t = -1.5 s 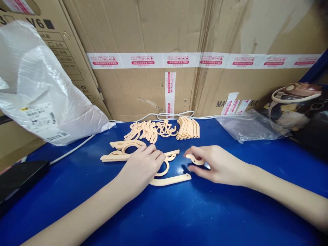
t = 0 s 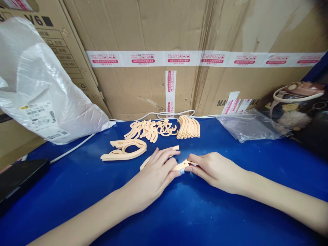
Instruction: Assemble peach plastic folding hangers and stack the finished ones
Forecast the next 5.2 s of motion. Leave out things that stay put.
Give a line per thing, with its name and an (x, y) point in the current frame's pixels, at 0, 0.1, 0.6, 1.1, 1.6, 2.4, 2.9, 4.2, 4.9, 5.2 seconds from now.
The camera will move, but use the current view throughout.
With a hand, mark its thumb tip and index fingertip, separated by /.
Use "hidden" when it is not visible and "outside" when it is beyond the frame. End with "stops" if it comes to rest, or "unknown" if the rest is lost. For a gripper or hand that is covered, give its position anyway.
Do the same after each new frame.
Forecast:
peach plastic folding hanger: (166, 161) (166, 162) (167, 163) (168, 163) (168, 164) (170, 165) (174, 174) (184, 174) (177, 168) (174, 157)
small peach hanger end piece: (192, 163) (192, 164) (193, 168) (195, 169) (196, 171) (197, 169) (183, 168) (185, 154) hidden hidden
left hand: (179, 172)/(177, 177) (180, 173)/(178, 176) (179, 174)/(180, 176) (179, 175)/(182, 176) (181, 176)/(181, 179) (177, 168)/(181, 170) (171, 167)/(174, 158) (163, 173)/(177, 160) (175, 184)/(178, 154) (176, 173)/(173, 143)
right hand: (187, 167)/(194, 172) (187, 168)/(194, 171) (189, 170)/(193, 167) (189, 172)/(191, 169) (189, 173)/(192, 172) (192, 179)/(196, 177) (200, 180)/(197, 192) (190, 158)/(190, 156) (187, 158)/(184, 154) (188, 151)/(195, 159)

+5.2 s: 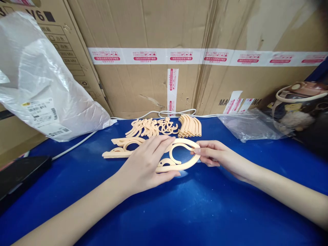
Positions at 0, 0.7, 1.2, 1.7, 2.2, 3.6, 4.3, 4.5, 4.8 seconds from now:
peach plastic folding hanger: (177, 155) (178, 158) (179, 161) (180, 159) (180, 159) (127, 143) stops
left hand: (178, 171)/(175, 141) (180, 175)/(178, 144) (180, 174)/(180, 146) (171, 163)/(181, 145) (171, 163)/(181, 145) (130, 151)/(132, 134) stops
right hand: (191, 149)/(197, 157) (192, 155)/(198, 160) (194, 155)/(195, 161) (193, 154)/(196, 160) (192, 155)/(196, 159) (189, 178)/(176, 160) stops

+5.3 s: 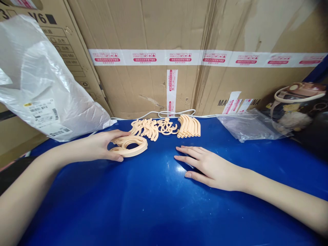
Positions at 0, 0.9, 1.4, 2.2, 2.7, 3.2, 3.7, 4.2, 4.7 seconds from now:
long curved peach hanger arm: hidden hidden hidden hidden hidden hidden (203, 122) (184, 165) (180, 184)
long curved peach hanger arm: hidden hidden hidden hidden hidden hidden (203, 120) (183, 159) (180, 178)
left hand: (125, 154)/(131, 133) (103, 154)/(111, 131) (109, 153)/(122, 131) (113, 152)/(121, 128) (174, 172)/(175, 151) (172, 172)/(174, 152) (171, 172)/(175, 152) (174, 175)/(172, 151) (166, 187)/(161, 180)

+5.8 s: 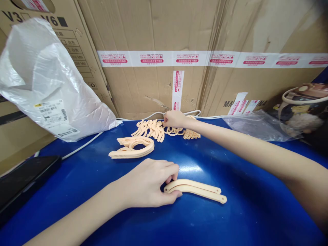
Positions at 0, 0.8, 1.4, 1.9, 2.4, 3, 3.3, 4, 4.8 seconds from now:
peach plastic hanger hook: (169, 129) (171, 147) (170, 161) (170, 148) stops
pair of small peach hanger end pieces: hidden hidden (140, 131) (140, 128) (137, 123) (200, 154) (200, 158) (194, 157) (196, 158)
left hand: (178, 195)/(171, 187) (177, 168)/(165, 177) (145, 131)/(136, 133) (143, 133)/(137, 134) (135, 123)/(130, 122) (185, 162)/(193, 160) (182, 163)/(190, 162) (184, 158)/(193, 157) (188, 163)/(194, 161)
right hand: (162, 124)/(164, 121) (177, 157)/(178, 158) (173, 171)/(176, 169) (204, 168)/(204, 173) (203, 170)/(204, 175) (206, 140)/(196, 153) (204, 156)/(203, 162) (200, 157)/(197, 160) (201, 154)/(203, 157)

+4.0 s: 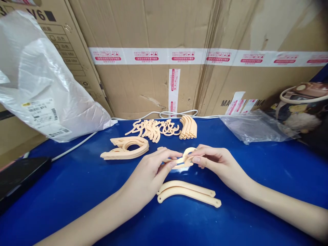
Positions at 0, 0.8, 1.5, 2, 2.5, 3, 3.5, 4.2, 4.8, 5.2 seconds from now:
peach plastic hanger hook: (161, 149) (161, 149) (161, 149) (166, 163) (162, 159) (162, 158) (168, 166) (179, 167) (196, 148) (191, 155)
left hand: (176, 160)/(185, 160) (180, 166)/(187, 164) (180, 181)/(182, 158) (168, 165)/(174, 154) (163, 165)/(160, 170) (161, 164)/(158, 171) (184, 196)/(187, 193) (184, 193)/(183, 189) (163, 202)/(163, 200) (167, 194)/(163, 198)
right hand: (192, 159)/(189, 162) (193, 156)/(196, 159) (194, 152)/(197, 152) (195, 151)/(197, 147) (196, 158)/(197, 163) (195, 160)/(195, 163) (198, 178)/(181, 167) (194, 160)/(182, 157) (191, 158)/(192, 164) (190, 164)/(189, 171)

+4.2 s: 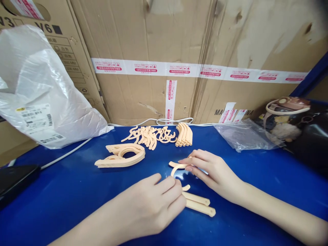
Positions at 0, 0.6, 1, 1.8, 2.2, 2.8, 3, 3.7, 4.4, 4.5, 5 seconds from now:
long curved peach hanger arm: (195, 206) (195, 206) (187, 205) (191, 201) (180, 180) (161, 188) (145, 177) (165, 175) (167, 177) (167, 177) (153, 176)
peach plastic hanger hook: (175, 175) (191, 157) (186, 164) (186, 161) (181, 158) (182, 163) (182, 162) (189, 156) (187, 155) stops
left hand: (179, 202)/(179, 198) (159, 211)/(159, 209) (163, 203)/(159, 207) (172, 199)/(167, 203) (165, 169)/(163, 174) (154, 159)/(158, 163) (159, 162)/(156, 166) (172, 176)/(160, 187) (171, 179)/(166, 187) (172, 180)/(167, 188) (173, 183)/(168, 183)
right hand: (189, 168)/(178, 165) (187, 166)/(187, 172) (186, 172)/(184, 179) (185, 171)/(183, 177) (177, 168)/(179, 177) (178, 172)/(179, 180) (178, 170)/(177, 178) (183, 161)/(181, 150) (184, 162)/(178, 149) (183, 163)/(178, 148) (182, 166)/(178, 151)

